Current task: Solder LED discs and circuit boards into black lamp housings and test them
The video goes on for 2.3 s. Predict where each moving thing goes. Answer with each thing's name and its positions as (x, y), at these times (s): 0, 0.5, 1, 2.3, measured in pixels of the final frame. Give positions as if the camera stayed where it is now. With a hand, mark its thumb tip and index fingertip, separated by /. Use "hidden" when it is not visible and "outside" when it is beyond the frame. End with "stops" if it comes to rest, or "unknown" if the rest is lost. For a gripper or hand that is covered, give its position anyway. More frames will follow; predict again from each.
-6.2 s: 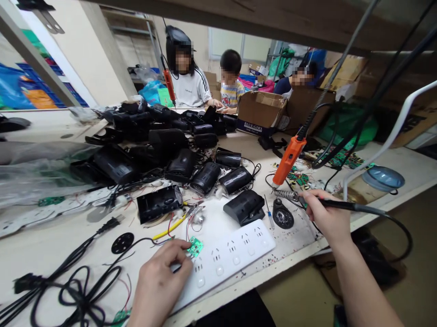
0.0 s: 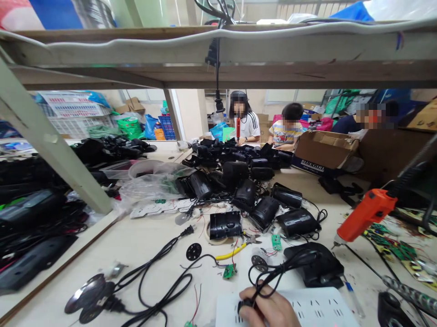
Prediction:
white power strip: (290, 310) (290, 310) (290, 310) (290, 321)
bundled black power cord: hidden hidden (270, 272) (257, 272)

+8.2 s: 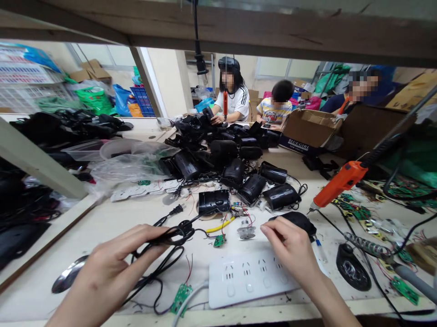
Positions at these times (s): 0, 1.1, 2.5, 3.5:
bundled black power cord: (169, 236) (128, 240) stops
round LED disc: (246, 233) (236, 226) (237, 232) (244, 232)
left hand: (166, 247)/(168, 238) (142, 226)/(147, 226) (200, 213)/(210, 192) (194, 235)/(197, 236)
right hand: (265, 225)/(263, 235) (252, 222)/(242, 226) (248, 225)/(243, 230) (258, 226)/(247, 231)

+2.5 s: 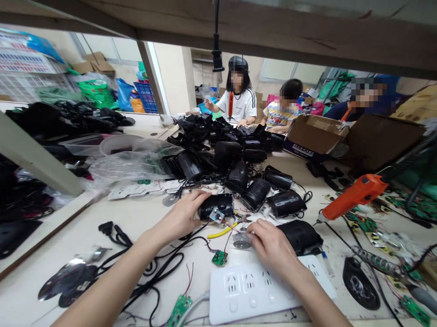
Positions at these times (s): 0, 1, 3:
small green circuit board: (219, 258) (219, 258) (209, 238)
round LED disc: (241, 241) (249, 242) (250, 236)
left hand: (202, 218)/(214, 195) (195, 240)/(199, 242) (196, 250)/(207, 249)
right hand: (252, 233)/(248, 238) (264, 236)/(252, 240) (269, 299)/(266, 285)

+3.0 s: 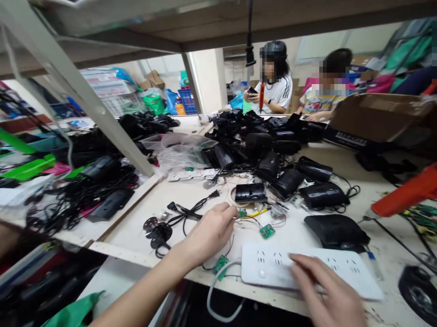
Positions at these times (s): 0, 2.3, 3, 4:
soldering iron: hidden hidden (286, 293) (297, 295)
small green circuit board: (242, 213) (245, 235) (244, 232) hidden
left hand: (231, 220)/(240, 222) (245, 248)/(249, 229) (238, 246)/(248, 227) (228, 217)/(230, 206)

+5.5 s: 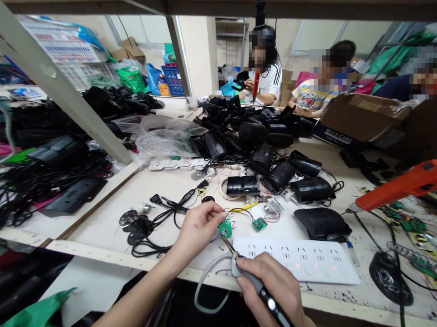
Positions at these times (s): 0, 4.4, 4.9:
soldering iron: (258, 286) hidden outside
left hand: (227, 213)/(224, 218) (250, 197)/(244, 196) (261, 220)/(258, 222)

